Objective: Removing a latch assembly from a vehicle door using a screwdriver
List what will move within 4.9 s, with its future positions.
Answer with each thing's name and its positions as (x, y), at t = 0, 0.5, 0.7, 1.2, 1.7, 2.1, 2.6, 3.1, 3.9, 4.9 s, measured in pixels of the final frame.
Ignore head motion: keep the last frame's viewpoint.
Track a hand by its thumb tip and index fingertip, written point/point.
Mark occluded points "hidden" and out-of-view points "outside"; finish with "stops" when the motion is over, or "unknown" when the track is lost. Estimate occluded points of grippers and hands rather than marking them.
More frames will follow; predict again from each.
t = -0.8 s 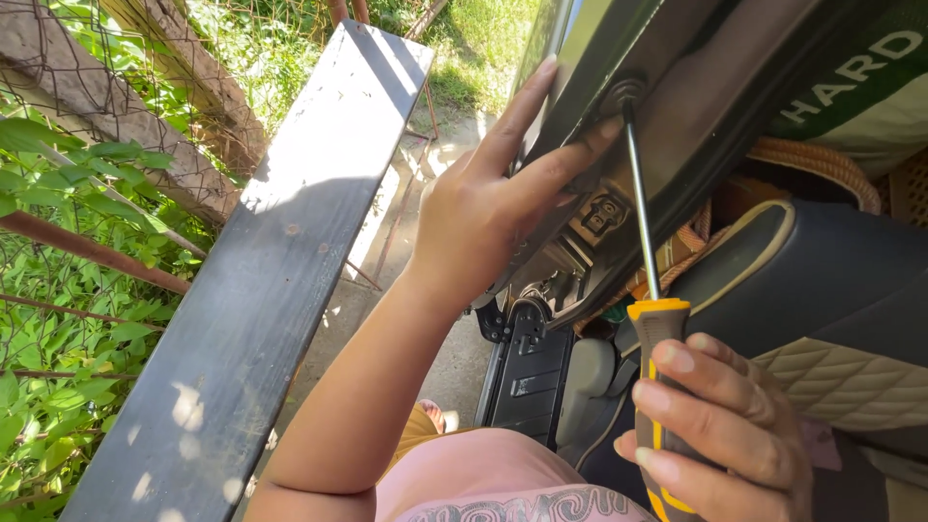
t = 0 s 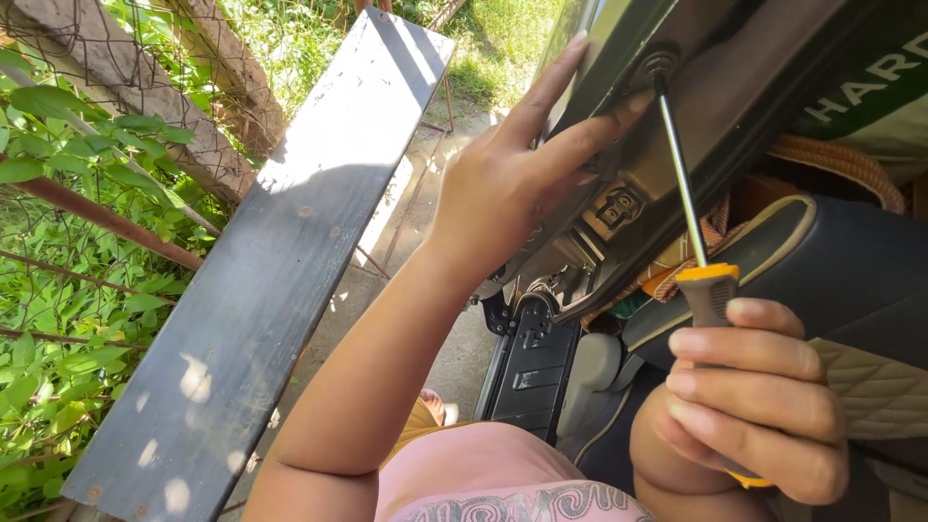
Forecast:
yellow and gray screwdriver: (708, 283) (682, 293) (688, 293) (696, 280) (680, 291) (747, 277) (671, 287) (670, 292) (671, 282) (625, 281)
left hand: (571, 163)/(632, 113) (583, 156)/(633, 115) (580, 155)/(633, 112) (590, 159)/(637, 112) (584, 159)/(633, 115) (587, 164)/(632, 119) (582, 155)/(631, 116) (585, 161)/(633, 114) stops
right hand: (720, 378)/(724, 417) (644, 414)/(650, 416) (621, 439)/(730, 420) (648, 415)/(689, 410) (628, 398)/(672, 387) (831, 413)/(846, 357) (590, 409)/(605, 428) (626, 429)/(625, 420) (610, 390)/(610, 397) (572, 373)/(560, 385)

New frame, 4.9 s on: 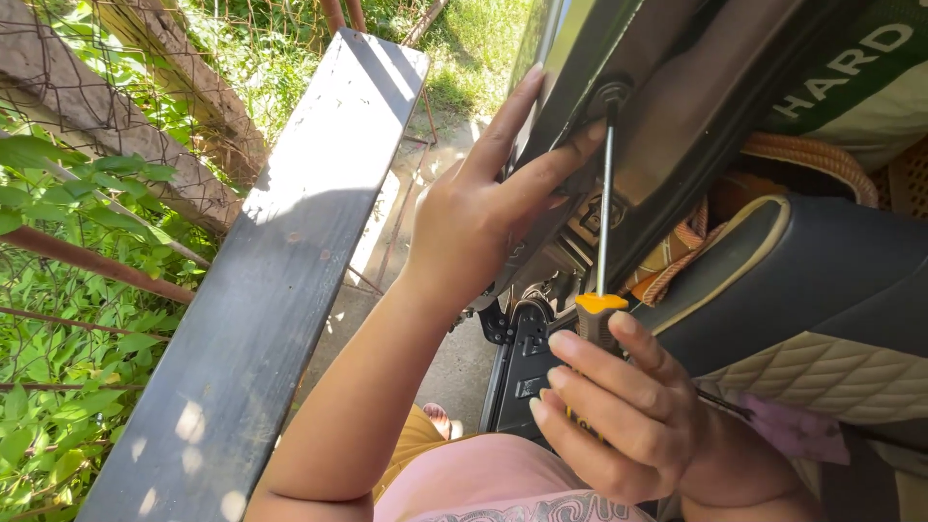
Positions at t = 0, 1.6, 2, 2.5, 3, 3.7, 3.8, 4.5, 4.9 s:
yellow and gray screwdriver: (600, 309) (620, 366) (601, 353) (602, 349) (606, 348) (597, 349) (594, 353) (566, 343) (560, 340)
left hand: (556, 190)/(592, 140) (537, 190)/(589, 139) (544, 187)/(591, 142) (550, 194)/(524, 129) (554, 193)/(556, 191) (559, 181)/(558, 180) (560, 181)/(558, 179) (558, 179)/(549, 182) (554, 177)/(556, 173)
right hand: (556, 405)/(544, 420) (605, 490)/(608, 474) (588, 477)/(599, 463) (595, 475)/(608, 457) (604, 473)/(600, 454) (583, 470)/(586, 451) (584, 468)/(580, 451) (528, 447)/(542, 438) (495, 449)/(521, 441)

